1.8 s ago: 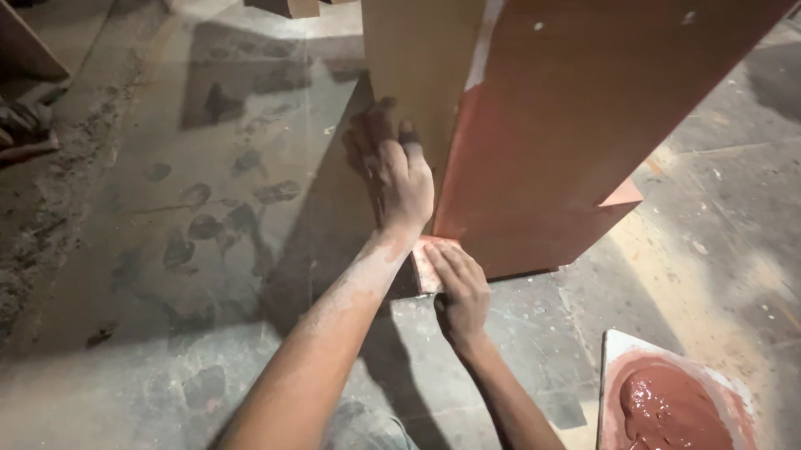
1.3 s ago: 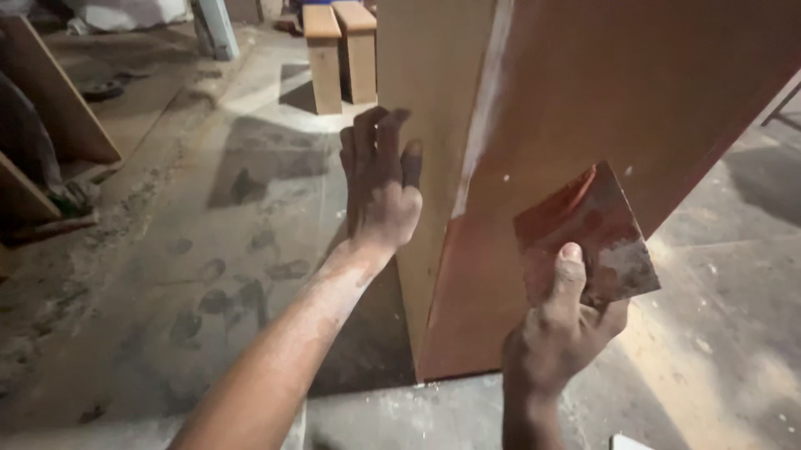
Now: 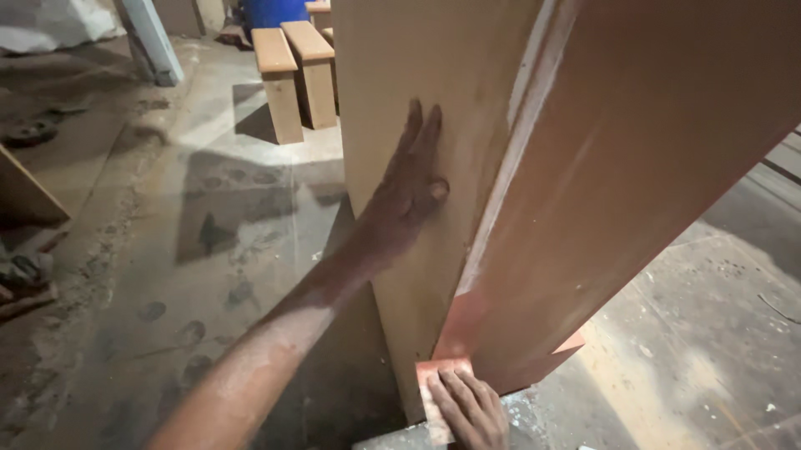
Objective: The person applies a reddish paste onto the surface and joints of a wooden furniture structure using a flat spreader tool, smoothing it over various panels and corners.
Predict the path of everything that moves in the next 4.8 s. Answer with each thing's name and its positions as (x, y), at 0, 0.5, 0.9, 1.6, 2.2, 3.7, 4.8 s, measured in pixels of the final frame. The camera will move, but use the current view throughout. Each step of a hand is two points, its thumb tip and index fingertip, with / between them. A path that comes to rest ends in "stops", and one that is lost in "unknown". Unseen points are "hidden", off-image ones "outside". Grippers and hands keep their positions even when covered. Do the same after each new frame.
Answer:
flat metal putty spreader: (438, 387) (436, 309) (514, 246) (591, 197) (510, 194) (591, 36) outside
left hand: (452, 186)/(435, 113) (448, 205)/(438, 142) (438, 238)/(433, 159) (442, 222)/(448, 127) (466, 136)/outside (488, 11)/outside outside
right hand: (442, 408)/(434, 373) (446, 312)/(444, 284) (511, 276)/(516, 248) (593, 232)/(597, 190) (546, 219)/(528, 176) (654, 70)/outside outside

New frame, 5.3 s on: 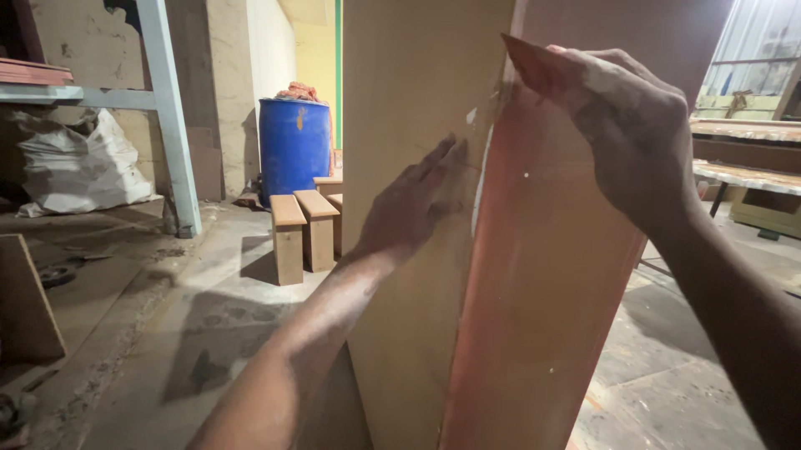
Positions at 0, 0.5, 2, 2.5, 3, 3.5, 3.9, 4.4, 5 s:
flat metal putty spreader: (541, 67) (461, 76) (495, 249) (485, 232) (514, 239) (476, 243) (417, 301) (562, 46) (531, 191)
left hand: (452, 210)/(461, 143) (446, 215)/(444, 161) (395, 245)/(398, 211) (396, 246)/(400, 211) (397, 243)/(402, 209) (375, 247)/(374, 216) (371, 243)/(367, 206) (423, 202)/(429, 166) (427, 158)/(434, 117)
right hand: (589, 106)/(569, 74) (461, 110)/(475, 65) (531, 291)/(469, 261) (500, 241)/(499, 232) (556, 248)/(540, 253) (445, 283)/(463, 263) (463, 313)/(449, 295) (588, 78)/(542, 73) (542, 207)/(528, 177)

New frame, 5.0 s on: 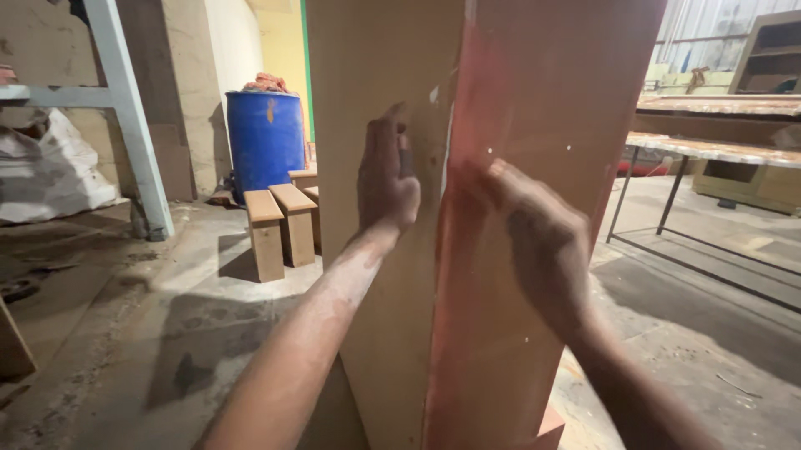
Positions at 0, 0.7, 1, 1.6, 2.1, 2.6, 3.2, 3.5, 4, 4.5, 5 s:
flat metal putty spreader: (498, 177) (487, 76) outside (510, 90) outside (497, 2) (485, 116) outside outside outside outside
left hand: (397, 148)/(401, 106) (384, 91)/(397, 45) (403, 83)/(417, 39) (395, 71)/(403, 19) (442, 13)/outside (420, 34)/outside (410, 8)/outside outside outside outside outside
right hand: (510, 192)/(495, 163) (513, 98)/(493, 60) outside (523, 113)/(500, 87) outside outside (518, 131)/(486, 103) outside outside outside outside

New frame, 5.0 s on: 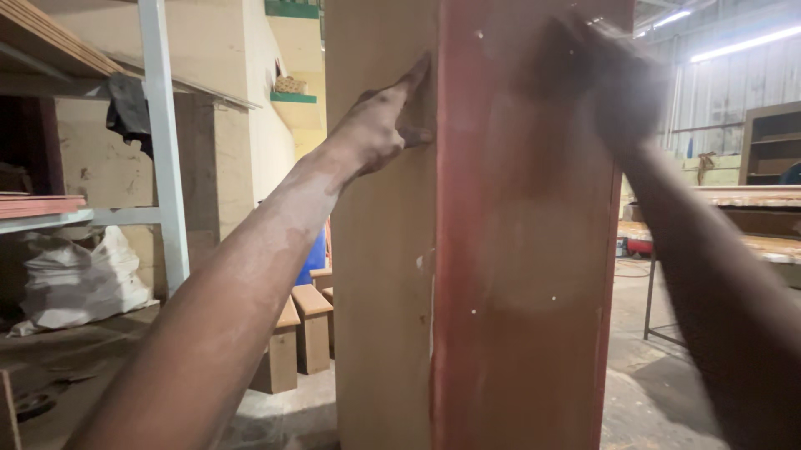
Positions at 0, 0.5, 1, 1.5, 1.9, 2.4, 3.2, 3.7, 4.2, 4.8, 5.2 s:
flat metal putty spreader: (576, 37) (609, 61) (433, 72) (606, 279) (514, 337) (535, 304) (457, 372) outside outside outside outside
left hand: (399, 139)/(424, 51) (415, 136)/(423, 52) (424, 141)/(418, 68) (434, 311)/(428, 261) (428, 349)/(426, 296) (441, 356)/(432, 307) (423, 363)/(411, 321) outside outside outside outside
right hand: (594, 56)/(591, 29) (615, 53)/(631, 60) (457, 92)/(439, 70) (624, 313)/(619, 290) (529, 357)/(515, 325) (548, 336)/(537, 313) (488, 388)/(460, 346) outside outside outside outside

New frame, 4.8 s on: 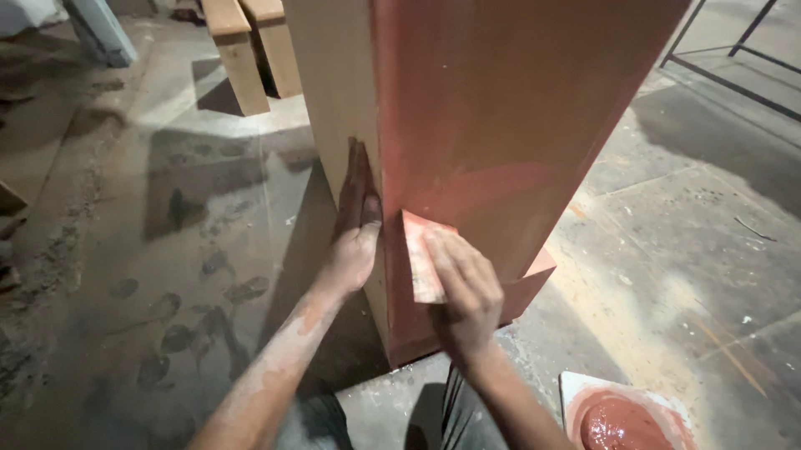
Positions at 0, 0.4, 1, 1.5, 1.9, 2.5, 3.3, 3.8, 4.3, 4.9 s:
flat metal putty spreader: (425, 256) (437, 221) (541, 326) outside outside outside outside outside (728, 442) outside
left hand: (371, 196)/(356, 151) (380, 214)/(363, 162) (391, 288)/(375, 246) outside/(603, 420) outside outside outside outside outside outside
right hand: (441, 271)/(431, 236) (460, 269)/(444, 225) (534, 338)/(533, 324) outside outside outside outside outside outside/(737, 448) outside

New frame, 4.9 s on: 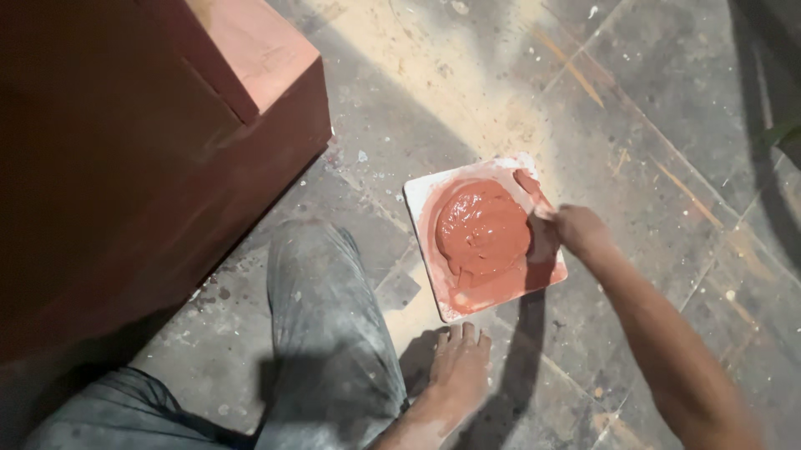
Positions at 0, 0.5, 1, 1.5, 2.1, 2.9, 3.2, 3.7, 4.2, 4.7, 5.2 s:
flat metal putty spreader: (542, 233) (575, 261) (506, 265) (544, 320) (445, 283) (437, 83) hidden hidden hidden outside (489, 106)
wooden frame cabinet door: (213, 63) (213, 63) (213, 63) (213, 63) outside hidden hidden hidden hidden hidden hidden
left hand: (488, 367)/(483, 343) (487, 364)/(486, 332) (480, 348)/(481, 323) outside outside outside outside outside outside outside outside
right hand: (547, 217)/(557, 226) (576, 258)/(590, 272) (539, 274)/(515, 257) (541, 296)/(547, 266) (441, 291)/(446, 266) (478, 82)/(453, 33) unknown

